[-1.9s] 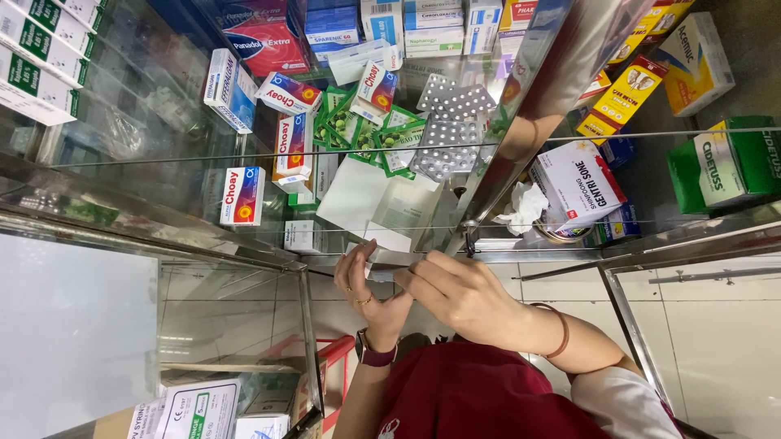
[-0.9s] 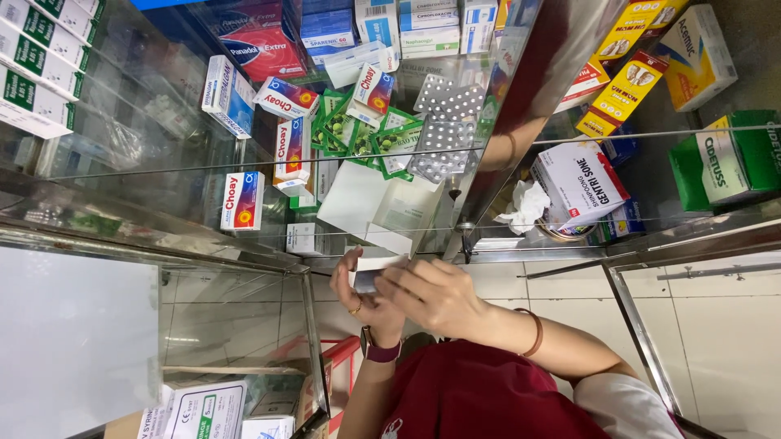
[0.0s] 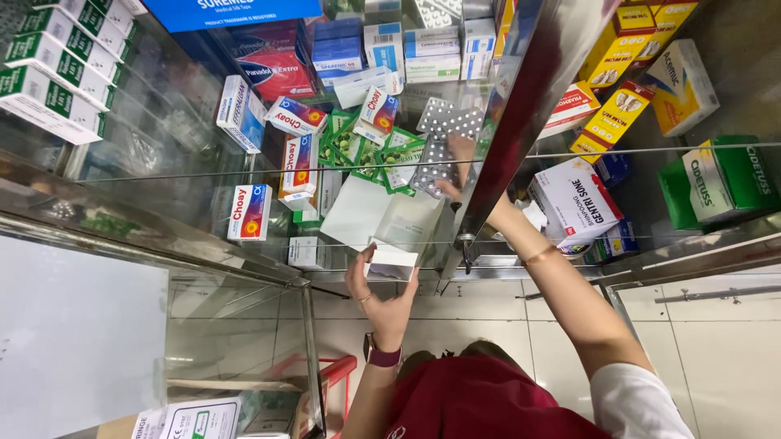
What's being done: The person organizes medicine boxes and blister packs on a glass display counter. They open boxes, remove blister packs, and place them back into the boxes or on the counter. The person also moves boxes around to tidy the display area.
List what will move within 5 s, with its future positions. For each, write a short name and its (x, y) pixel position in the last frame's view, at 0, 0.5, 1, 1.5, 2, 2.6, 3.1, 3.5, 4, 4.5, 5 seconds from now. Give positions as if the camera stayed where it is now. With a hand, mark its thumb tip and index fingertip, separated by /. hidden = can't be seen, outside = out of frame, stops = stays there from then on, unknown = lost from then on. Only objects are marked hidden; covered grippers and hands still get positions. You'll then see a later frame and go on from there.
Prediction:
Alpha Choay medicine box: (390, 267) (387, 260) (394, 276) (395, 279) (388, 272) (376, 279) (372, 293) (363, 294) (357, 290) (359, 283) (323, 270)
silver blister pack of white pills: (437, 168) (443, 176) (423, 328) (393, 290) hidden hidden hidden hidden hidden hidden hidden
left hand: (414, 269)/(361, 253) (412, 265)/(355, 250) (426, 274)/(363, 266) (411, 276)/(369, 270) (413, 272)/(360, 265) (404, 290)/(322, 274) (397, 292)/(362, 281) (392, 282)/(327, 282) (386, 281)/(337, 273) (381, 296)/(319, 267) (340, 292)/(309, 289)
right hand: (439, 179)/(453, 139) (468, 191)/(475, 177) (459, 355)/(450, 335) (418, 304)/(409, 287) (407, 299)/(395, 277) (412, 289)/(419, 248) (389, 292)/(387, 280) (384, 292)/(379, 282) (380, 301)/(374, 289) (376, 276)/(376, 255) (343, 282)/(341, 259)

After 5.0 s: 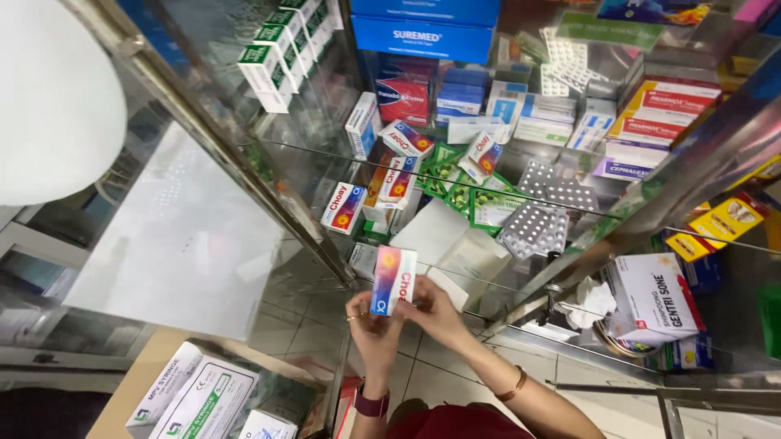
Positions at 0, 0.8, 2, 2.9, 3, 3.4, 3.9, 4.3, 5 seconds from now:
Alpha Choay medicine box: (393, 282) (382, 277) (345, 204) stops
Alpha Choay medicine box: (397, 180) (397, 180) (397, 180) (397, 180) (397, 180) (397, 180) (397, 180) (406, 184) (439, 289)
silver blister pack of white pills: (530, 229) (530, 229) (530, 229) (558, 247) (559, 248) (574, 258) (608, 258) (673, 300) (539, 363)
left hand: (400, 308)/(374, 294) (376, 302)/(365, 300) (419, 212)/(415, 205) (533, 263)/(548, 250) (534, 264)/(548, 250) (524, 259)/(526, 253) (460, 179)/(434, 166) (417, 208)/(388, 180) (422, 271)/(445, 254)
right hand: (406, 300)/(410, 279) (399, 280)/(404, 262) (437, 305)/(433, 297) (544, 279)/(569, 241) (544, 279)/(568, 240) (549, 287)/(578, 237) (584, 259)/(590, 254) (644, 309)/(645, 303) (540, 371)/(551, 362)

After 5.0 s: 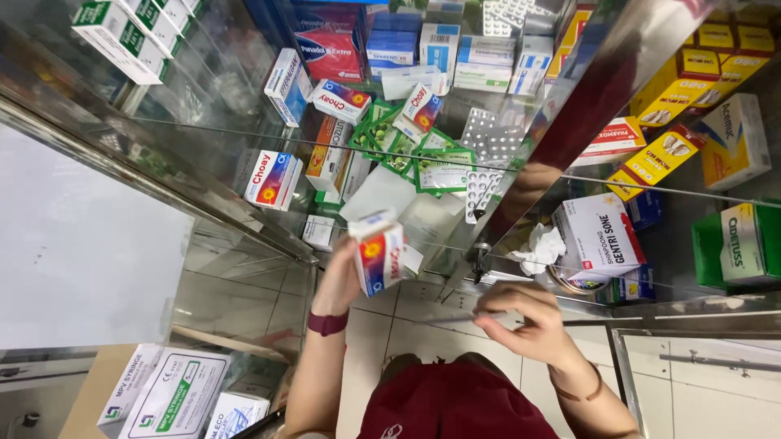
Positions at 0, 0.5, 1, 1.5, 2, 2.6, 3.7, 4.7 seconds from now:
Alpha Choay medicine box: (377, 254) (406, 278) (393, 280) (389, 293) (392, 296) (399, 298) stops
silver blister pack of white pills: (461, 321) (448, 326) (421, 307) (423, 328) (423, 328) (404, 325) (411, 320) (416, 333)
left hand: (351, 240)/(380, 217) (412, 298)/(428, 252) (391, 289)/(406, 251) (393, 310)/(407, 266) (375, 315)/(413, 264) (386, 321)/(421, 268) (398, 326)/(417, 264) (383, 310)/(406, 267)
right hand: (474, 323)/(484, 313) (441, 333)/(445, 325) (432, 318)/(435, 307) (440, 331)/(444, 322) (438, 330)/(438, 319) (424, 326)/(408, 306) (439, 316)/(420, 306) (435, 319)/(424, 313)

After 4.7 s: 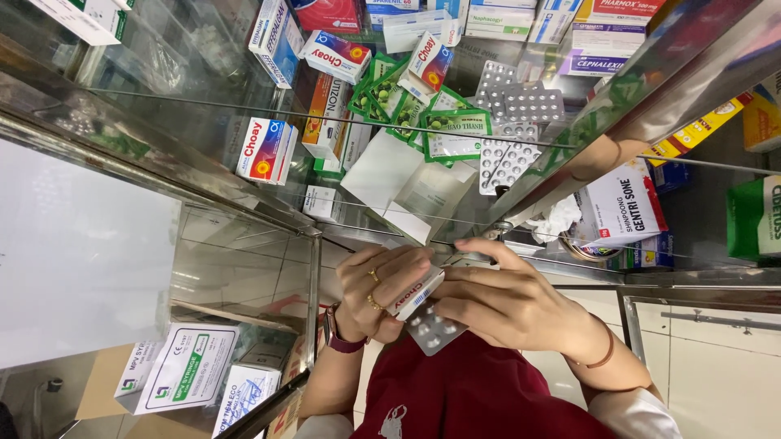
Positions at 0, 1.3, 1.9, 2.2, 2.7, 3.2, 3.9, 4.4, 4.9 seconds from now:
Alpha Choay medicine box: (415, 293) (402, 270) (378, 265) (383, 260) (434, 267) (413, 262) (400, 289) (391, 281) (399, 273)
left hand: (398, 307)/(421, 257) (405, 289)/(412, 237) (345, 272)/(369, 222) (351, 259)/(355, 209) (401, 266)/(401, 261) (439, 280)/(388, 248) (422, 310)/(372, 303) (413, 301)/(372, 303) (417, 286)/(380, 273)
right hand: (454, 311)/(443, 306) (419, 283)/(419, 271) (405, 257)/(387, 243) (382, 297)/(388, 234) (429, 287)/(461, 255) (432, 292)/(450, 265) (420, 306)/(426, 305) (411, 298)/(420, 290) (413, 287)/(421, 275)

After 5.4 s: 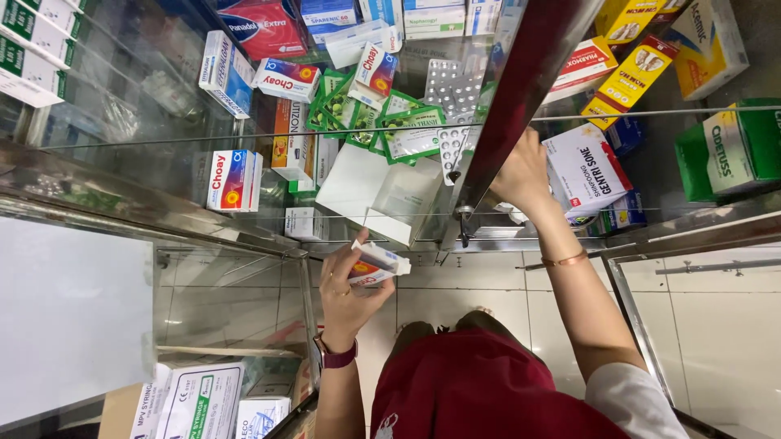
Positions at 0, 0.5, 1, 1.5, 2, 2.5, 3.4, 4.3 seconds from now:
Alpha Choay medicine box: (377, 265) (369, 268) (387, 282) (386, 284) (379, 293) (383, 293) (391, 288) (395, 292)
silver blister pack of white pills: (500, 172) (541, 200) (400, 293) (412, 301) (393, 328) (391, 322) (412, 311) (417, 320)
left hand: (386, 271)/(358, 248) (380, 274)/(349, 252) (410, 291)/(355, 281) (405, 289)/(353, 286) (397, 313)/(358, 315) (402, 311)/(358, 312) (413, 303)/(359, 303) (415, 313)/(361, 310)
right hand: (482, 170)/(492, 138) (572, 193)/(591, 190) (425, 299)/(433, 289) (438, 309)/(445, 300) (424, 337)/(416, 331) (424, 324)/(426, 326) (428, 311)/(453, 309) (439, 325)/(459, 319)

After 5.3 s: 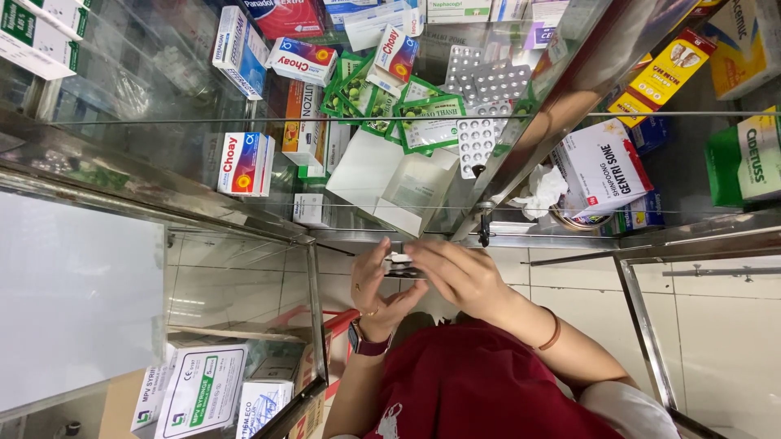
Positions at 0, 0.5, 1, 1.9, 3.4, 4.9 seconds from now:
Alpha Choay medicine box: (400, 263) (389, 267) (395, 266) (382, 263) (327, 235) (229, 159)
left hand: (425, 277)/(377, 269) (414, 283)/(372, 249) (424, 276)/(386, 249) (416, 265)/(374, 249) (320, 255)/(303, 243) (333, 268)/(327, 260)
right hand: (420, 265)/(417, 254) (433, 278)/(397, 252) (407, 275)/(405, 251) (399, 289)/(393, 260) (346, 222)/(344, 196) (282, 216)/(290, 145)

